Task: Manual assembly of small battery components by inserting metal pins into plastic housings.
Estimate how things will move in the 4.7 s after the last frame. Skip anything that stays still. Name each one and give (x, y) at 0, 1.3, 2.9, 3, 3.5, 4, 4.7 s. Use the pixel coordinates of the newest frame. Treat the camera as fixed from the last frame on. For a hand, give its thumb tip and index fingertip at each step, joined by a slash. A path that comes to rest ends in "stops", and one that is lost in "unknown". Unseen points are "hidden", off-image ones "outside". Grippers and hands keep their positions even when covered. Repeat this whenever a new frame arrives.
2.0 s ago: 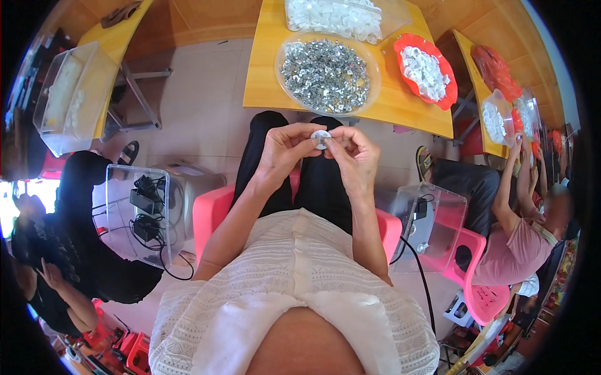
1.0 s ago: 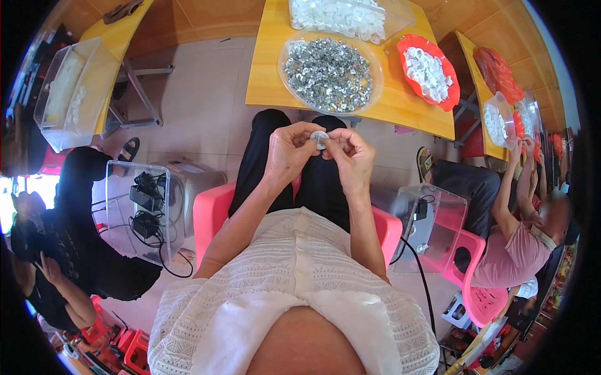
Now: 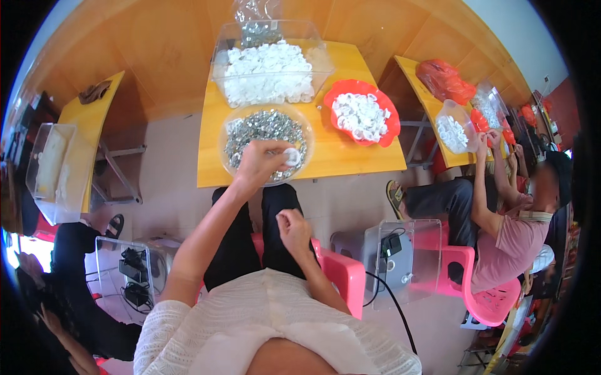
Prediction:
white round plastic housing: hidden hidden (274, 201) (274, 203) (263, 203) (248, 201) (241, 205)
left hand: (286, 154)/(291, 147) (266, 68)/(261, 61) (262, 203)/(271, 198) (264, 204)/(271, 196) (251, 199)/(263, 192) (233, 196)/(249, 189) (227, 200)/(243, 194)
right hand: (280, 216)/(283, 216) (277, 220)/(279, 219) (280, 200)/(278, 193) (282, 200)/(279, 194) (276, 203)/(274, 195) (298, 188)/(297, 185) (279, 154)/(280, 152)

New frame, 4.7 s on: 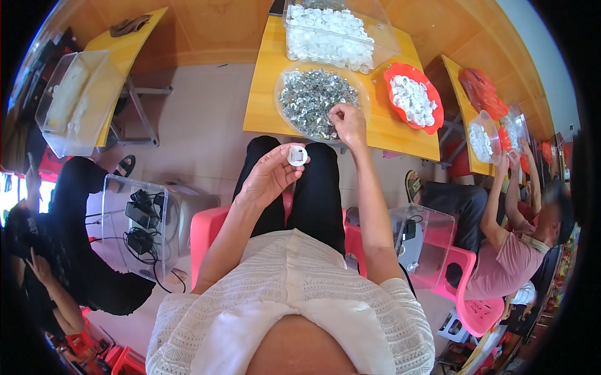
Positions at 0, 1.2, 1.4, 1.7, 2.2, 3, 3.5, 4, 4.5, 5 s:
white round plastic housing: (297, 156) (304, 114) (308, 115) (310, 118) (314, 122) (320, 148) (322, 151) (323, 152) (325, 144) (327, 152)
small metal pin: hidden (323, 117) (324, 115) (325, 115) (324, 127) (321, 150) (323, 152) hidden hidden hidden
left hand: (284, 147)/(300, 145) (316, 112)/(317, 113) (326, 114)/(323, 116) (325, 114)/(323, 118) (324, 114)/(325, 119) (317, 138)/(330, 139) (317, 142)/(330, 143) (318, 145)/(331, 142) (321, 147)/(332, 140) (322, 149)/(334, 141)
right hand: (332, 116)/(333, 114) (330, 112)/(328, 111) (328, 113)/(329, 111) (330, 114)/(332, 114) (332, 126)/(334, 121) (325, 153)/(330, 149) (327, 160)/(328, 154) (326, 155)/(329, 155) (328, 151)/(333, 148) (327, 153)/(335, 146)

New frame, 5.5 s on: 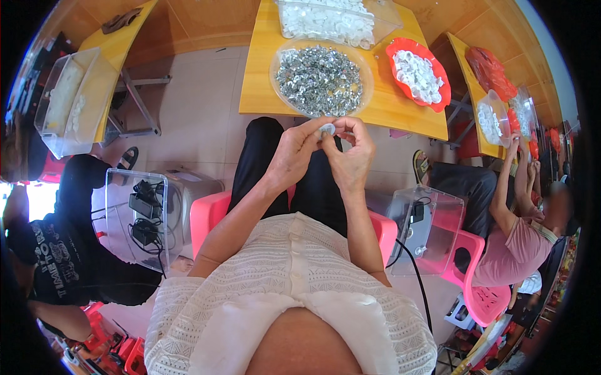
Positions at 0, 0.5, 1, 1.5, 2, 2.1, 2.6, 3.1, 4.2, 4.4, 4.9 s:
white round plastic housing: (328, 130) (325, 124) (404, 70) hidden hidden hidden hidden hidden hidden hidden hidden
white round plastic housing: hidden hidden hidden hidden hidden hidden (339, 5) (325, 128) (307, 147) (306, 145) (304, 142)
left hand: (322, 131)/(334, 120) (318, 118)/(331, 113) (402, 66)/(408, 67) outside (316, 11)/(313, 2) (311, 7)/outside (339, 5)/(337, 0) (322, 126)/(323, 116) (295, 140)/(307, 136) (293, 138)/(304, 134) (291, 134)/(302, 132)
right hand: (326, 130)/(337, 124) (349, 135)/(350, 133) (311, 159)/(315, 161) (311, 160)/(315, 161) (311, 162)/(315, 162) (310, 161)/(314, 161) (312, 161)/(316, 163) (334, 134)/(336, 122) (346, 116)/(348, 111) (342, 102)/(342, 98) (338, 98)/(339, 95)

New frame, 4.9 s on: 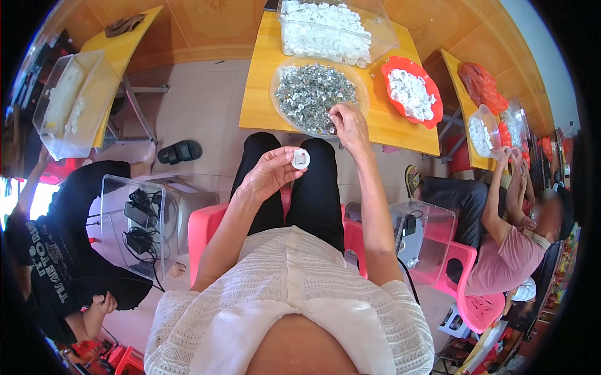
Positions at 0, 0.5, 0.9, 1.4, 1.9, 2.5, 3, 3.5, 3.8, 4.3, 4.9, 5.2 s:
white round plastic housing: (300, 158) (301, 153) (307, 150) (312, 154) (313, 152) (315, 152) (318, 159) (315, 159) (316, 153) (376, 117) hidden hidden
small metal pin: hidden (332, 111) (313, 149) (311, 157) (312, 155) hidden hidden hidden hidden hidden hidden hidden
left hand: (288, 151)/(299, 149) (289, 147)/(300, 144) (294, 143)/(302, 139) (302, 151)/(309, 144) (302, 150)/(309, 141) (306, 157)/(311, 145) (308, 162)/(312, 152) (311, 166)/(313, 157) (309, 158)/(312, 151) (373, 106)/(375, 110) (462, 86)/(462, 87) (502, 184)/(516, 195)
right hand: (334, 116)/(335, 113) (335, 113)/(335, 108) (321, 150)/(322, 147) (319, 160)/(321, 156) (319, 165)/(320, 158) (320, 158)/(321, 154) (317, 165)/(325, 152) (315, 163)/(321, 153) (315, 157)/(321, 148) (305, 184)/(309, 186) (305, 179)/(309, 182) (304, 178)/(308, 180)

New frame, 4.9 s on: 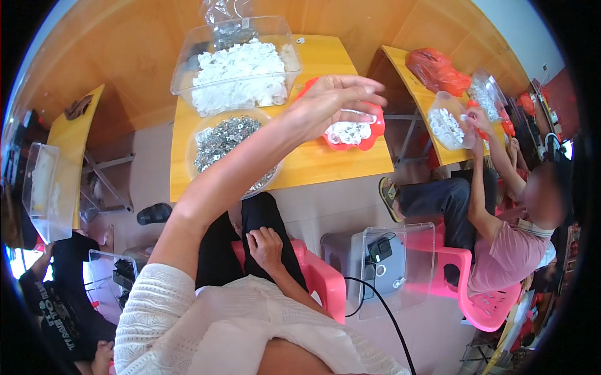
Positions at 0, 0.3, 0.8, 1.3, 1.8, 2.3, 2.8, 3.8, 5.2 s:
white round plastic housing: hidden hidden hidden hidden hidden hidden hidden (200, 176) (224, 230)
left hand: (373, 94)/(380, 92) (176, 357)/outside outside outside (125, 367)/(141, 369) (192, 74)/(194, 74) (228, 62)/(232, 54) (203, 189)/(194, 159) (214, 230)/(225, 220)
right hand: (250, 234)/(255, 236) (248, 234)/(252, 234) (249, 235)/(253, 237) (252, 234)/(256, 235) (247, 232)/(250, 232) (250, 237)/(253, 238) (249, 239)/(252, 238) (250, 233)/(253, 233) (239, 176)/(236, 170)

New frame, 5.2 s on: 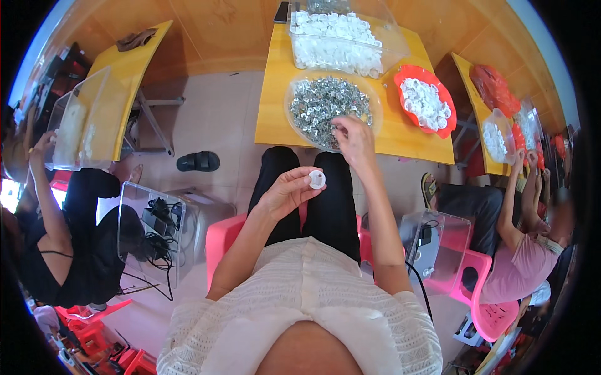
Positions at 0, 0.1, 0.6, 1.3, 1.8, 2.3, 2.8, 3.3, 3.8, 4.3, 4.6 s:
white round plastic housing: (316, 179) (314, 179) (315, 180) (309, 180) (309, 175) (309, 175) (316, 152) (324, 156) (319, 152) (326, 157) (327, 160)
small metal pin: hidden hidden hidden hidden hidden (341, 115) (346, 128) (340, 138) (333, 148) (326, 160) (327, 163)
left hand: (307, 177)/(318, 170) (305, 177)/(314, 170) (304, 176)/(315, 171) (300, 177)/(310, 170) (299, 172)/(309, 165) (299, 171)/(309, 166) (307, 151)/(315, 141) (317, 157)/(322, 146) (310, 151)/(320, 143) (316, 159)/(321, 146) (317, 164)/(323, 150)
right hand: (336, 131)/(335, 124) (330, 128)/(329, 121) (352, 123)/(352, 121) (343, 131)/(344, 126) (342, 124)/(344, 123) (347, 118)/(341, 116) (349, 129)/(345, 124) (332, 157)/(330, 155) (325, 153)/(327, 148) (333, 163)/(335, 157) (332, 166)/(333, 160)

